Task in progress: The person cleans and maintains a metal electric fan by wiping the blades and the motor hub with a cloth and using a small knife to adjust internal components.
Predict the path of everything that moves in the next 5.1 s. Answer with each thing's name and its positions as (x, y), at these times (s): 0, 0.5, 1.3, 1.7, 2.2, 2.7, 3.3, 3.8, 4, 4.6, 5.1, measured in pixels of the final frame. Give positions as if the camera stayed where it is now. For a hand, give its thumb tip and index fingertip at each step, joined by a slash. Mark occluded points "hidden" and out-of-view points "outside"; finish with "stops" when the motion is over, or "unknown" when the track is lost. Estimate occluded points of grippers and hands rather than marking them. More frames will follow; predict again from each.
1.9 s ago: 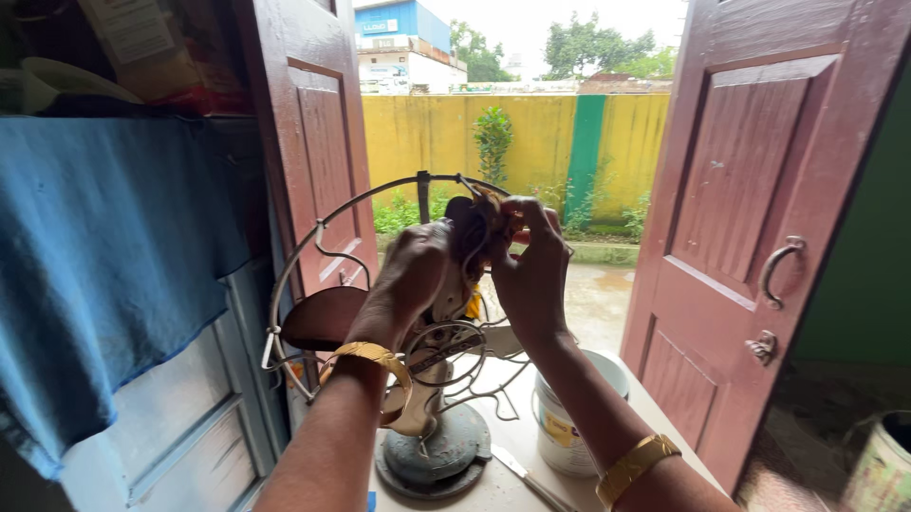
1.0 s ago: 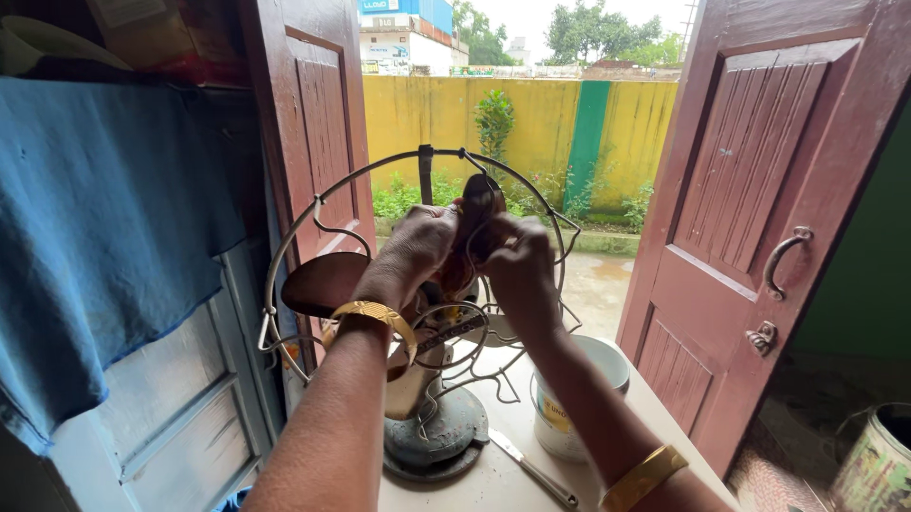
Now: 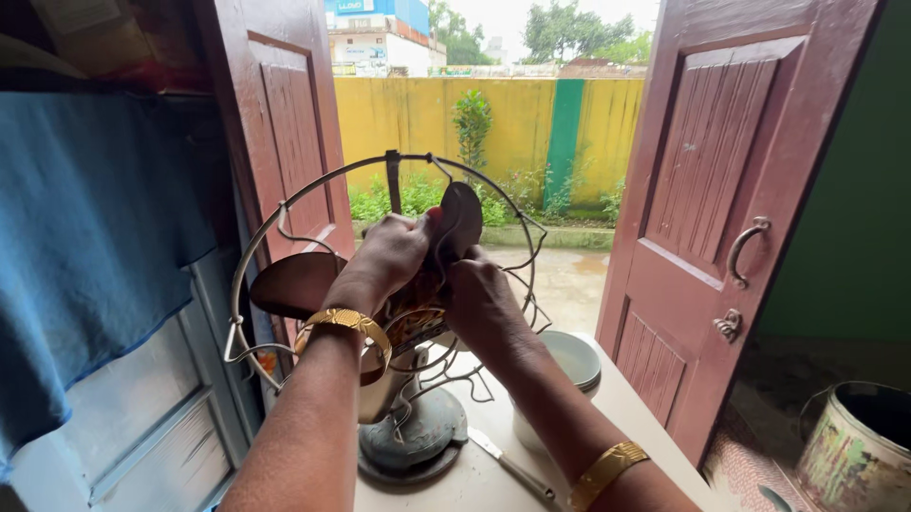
orange-yellow cleaning rag: (424, 292) (422, 303) (419, 309) (434, 278) (433, 264) (439, 261) (429, 285) (419, 313) stops
left hand: (438, 209)/(431, 246) (419, 248)/(415, 248) (436, 225)/(412, 268) (430, 227)/(419, 273) (439, 214)/(424, 268) (439, 218)/(424, 266) (438, 215)/(423, 260) (437, 220)/(421, 265) (437, 216)/(419, 261) (431, 219)/(424, 260) (433, 222)/(426, 265)
right hand: (441, 283)/(434, 275) (453, 284)/(451, 286) (450, 289)/(447, 283) (468, 234)/(460, 217) (473, 214)/(468, 205) (467, 217)/(466, 209) (474, 230)/(471, 216) (437, 304)/(442, 294) (446, 280)/(446, 270) (436, 288)/(434, 268) (433, 283)/(444, 261)

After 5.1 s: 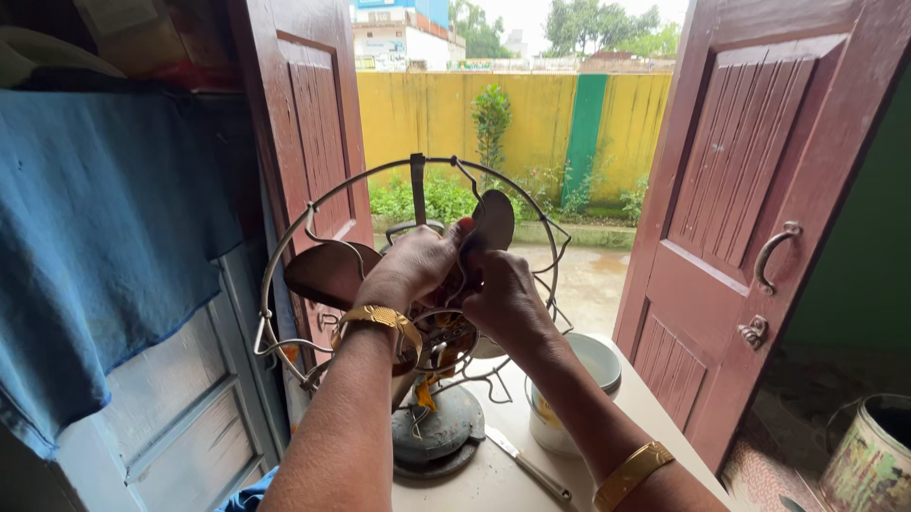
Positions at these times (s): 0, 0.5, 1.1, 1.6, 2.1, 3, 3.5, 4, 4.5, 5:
metal table fan with wire guard: (423, 313) (423, 313) (421, 314) (423, 317) (419, 316) (421, 319) (425, 314) (422, 316) (430, 310) (446, 306)
orange-yellow cleaning rag: (448, 310) (450, 324) (449, 321) (491, 249) (493, 240) (477, 260) (466, 287) (476, 256) (468, 279) (475, 300)
left hand: (458, 221)/(449, 262) (463, 221)/(454, 263) (461, 227)/(439, 263) (435, 230)/(438, 202) (395, 210)/(393, 183) (411, 197)/(418, 187) (404, 190)/(411, 187) (408, 198)/(408, 178) (407, 190)/(415, 182) (426, 204)/(411, 192)
right hand: (457, 281)/(468, 259) (471, 282)/(467, 250) (478, 292)/(473, 288) (526, 204)/(527, 188) (525, 195)/(531, 179) (460, 209)/(457, 193) (466, 254)/(470, 260) (470, 207)/(479, 196) (459, 291)/(460, 279) (478, 304)/(472, 282)

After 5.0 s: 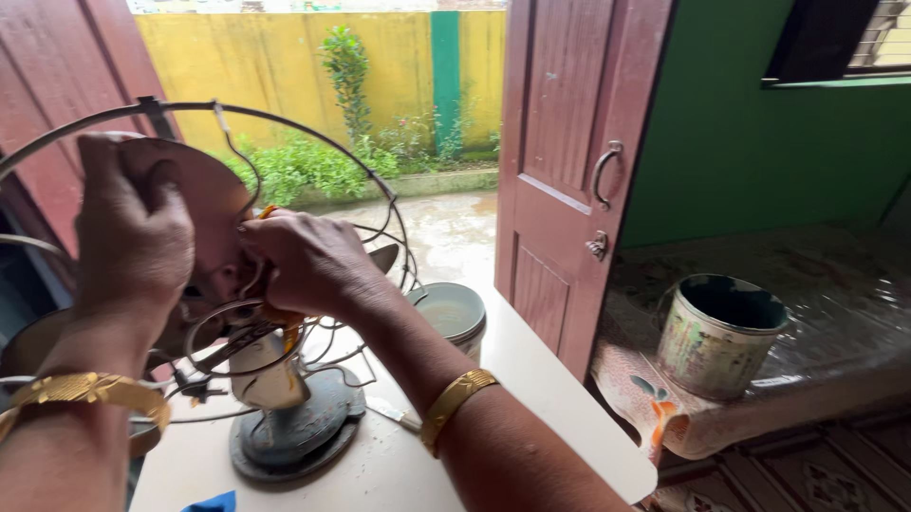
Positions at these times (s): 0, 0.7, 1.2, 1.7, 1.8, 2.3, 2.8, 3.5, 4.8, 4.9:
metal table fan with wire guard: (235, 292) (232, 294) (251, 293) (215, 278) (217, 276) (219, 270) (226, 264) (222, 280) (198, 295) (201, 290)
orange-yellow cleaning rag: (273, 277) (271, 286) (288, 261) (263, 203) (253, 211) (266, 224) (263, 224) (267, 238) (249, 261) (252, 259)
left hand: (169, 166)/(138, 151) (189, 181)/(119, 156) (208, 206)/(105, 155) (208, 167)/(143, 140) (211, 166)/(152, 143) (229, 217)/(128, 135) (223, 205)/(134, 131) (224, 212)/(191, 177) (208, 248)/(197, 228) (215, 245)/(203, 222)
right hand: (278, 281)/(265, 257) (268, 240)/(242, 224) (280, 224)/(258, 212) (225, 259)/(260, 208) (238, 237)/(259, 212) (234, 256)/(269, 224) (236, 250)/(269, 226) (240, 250)/(252, 213) (265, 270)/(252, 250) (255, 258)/(243, 245)

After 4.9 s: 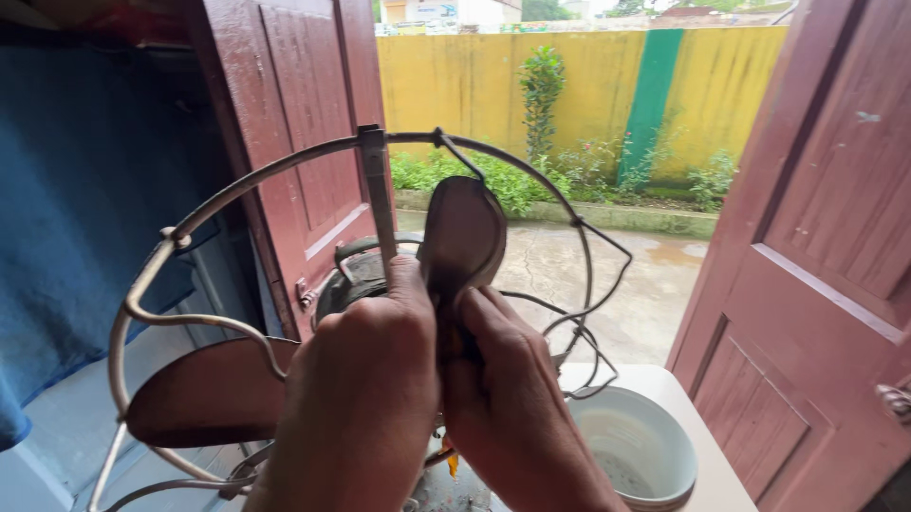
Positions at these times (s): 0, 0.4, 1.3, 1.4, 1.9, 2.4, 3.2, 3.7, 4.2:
metal table fan with wire guard: (391, 363) (393, 333) (486, 310) (463, 308) (415, 357) (447, 358) (475, 375) (444, 376) (408, 364)
orange-yellow cleaning rag: (451, 346) (437, 332) (514, 278) (478, 280) (443, 338) (458, 327) (533, 315) (499, 343) (501, 327)
left hand: (412, 316)/(403, 288) (393, 275)/(385, 257) (475, 264)/(473, 261) (448, 270)/(444, 271) (398, 341)/(392, 346) (453, 381)/(429, 365) (467, 416)/(451, 362) (475, 472)/(460, 466) (435, 494)/(422, 487)
right hand: (454, 345)/(445, 328) (425, 286)/(423, 273) (517, 270)/(517, 252) (484, 266)/(488, 245) (444, 330)/(450, 299) (445, 327)/(447, 290) (540, 340)/(542, 318) (519, 386)/(500, 378) (500, 403)/(502, 392)

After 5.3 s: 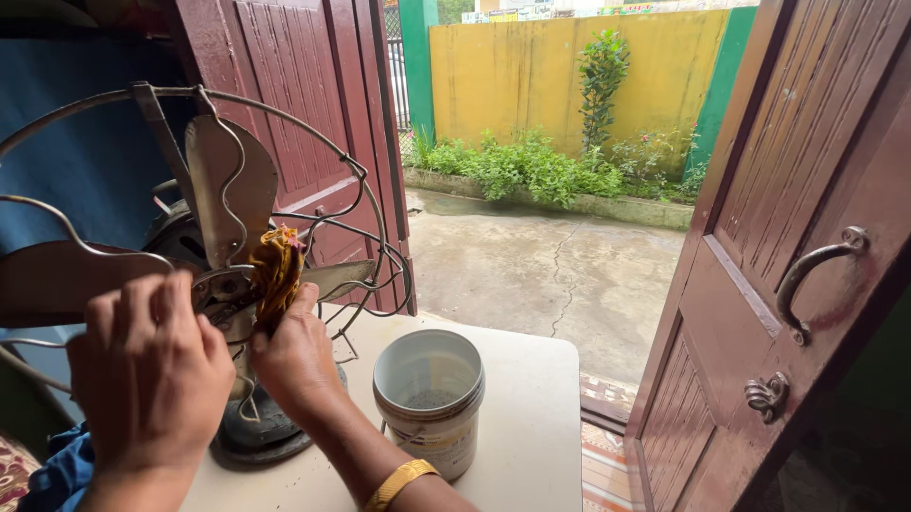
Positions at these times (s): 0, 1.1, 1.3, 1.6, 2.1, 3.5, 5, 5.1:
metal table fan with wire guard: (221, 292) (231, 285) (220, 290) (201, 287) (208, 289) (201, 306) (202, 306) (209, 303)
orange-yellow cleaning rag: (278, 273) (251, 255) (247, 260) (225, 253) (232, 252) (236, 265) stops
left hand: (204, 322)/(185, 287) (248, 322)/(219, 257) (234, 334)/(213, 258) (182, 366)/(174, 260) (195, 373)/(185, 256) (171, 360)/(180, 268) (203, 405)/(185, 284) (213, 402)/(189, 279)
right hand: (260, 326)/(301, 293) (251, 291)/(269, 256) (257, 297)/(262, 253) (249, 289)/(235, 239) (256, 294)/(242, 239) (251, 285)/(249, 255) (271, 313)/(254, 241) (274, 309)/(260, 247)

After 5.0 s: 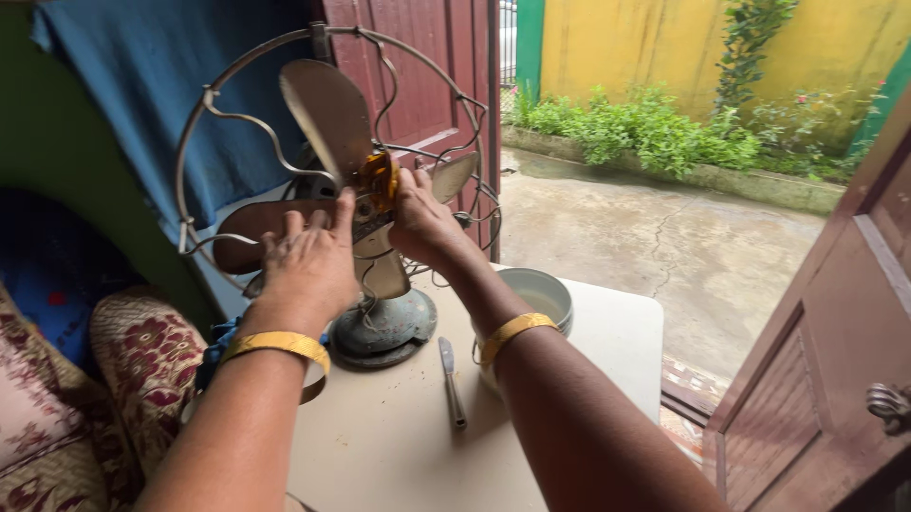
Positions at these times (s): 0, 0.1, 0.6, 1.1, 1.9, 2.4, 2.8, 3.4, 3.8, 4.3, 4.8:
left hand: (352, 289)/(344, 189) (358, 288)/(347, 186) (354, 288)/(338, 180) (354, 292)/(339, 182) (360, 295)/(347, 189) (353, 292)/(346, 193) (371, 269)/(359, 195) (362, 256)/(366, 199) (354, 240)/(364, 171) (355, 235)/(372, 189) (353, 240)/(355, 192)
right hand: (403, 226)/(394, 162) (405, 223)/(398, 168) (395, 223)/(390, 161) (401, 214)/(393, 154) (405, 226)/(394, 169) (398, 221)/(386, 163) (398, 231)/(380, 178) (407, 229)/(388, 169) (402, 224)/(381, 170) (408, 226)/(393, 161) (406, 219)/(397, 167)

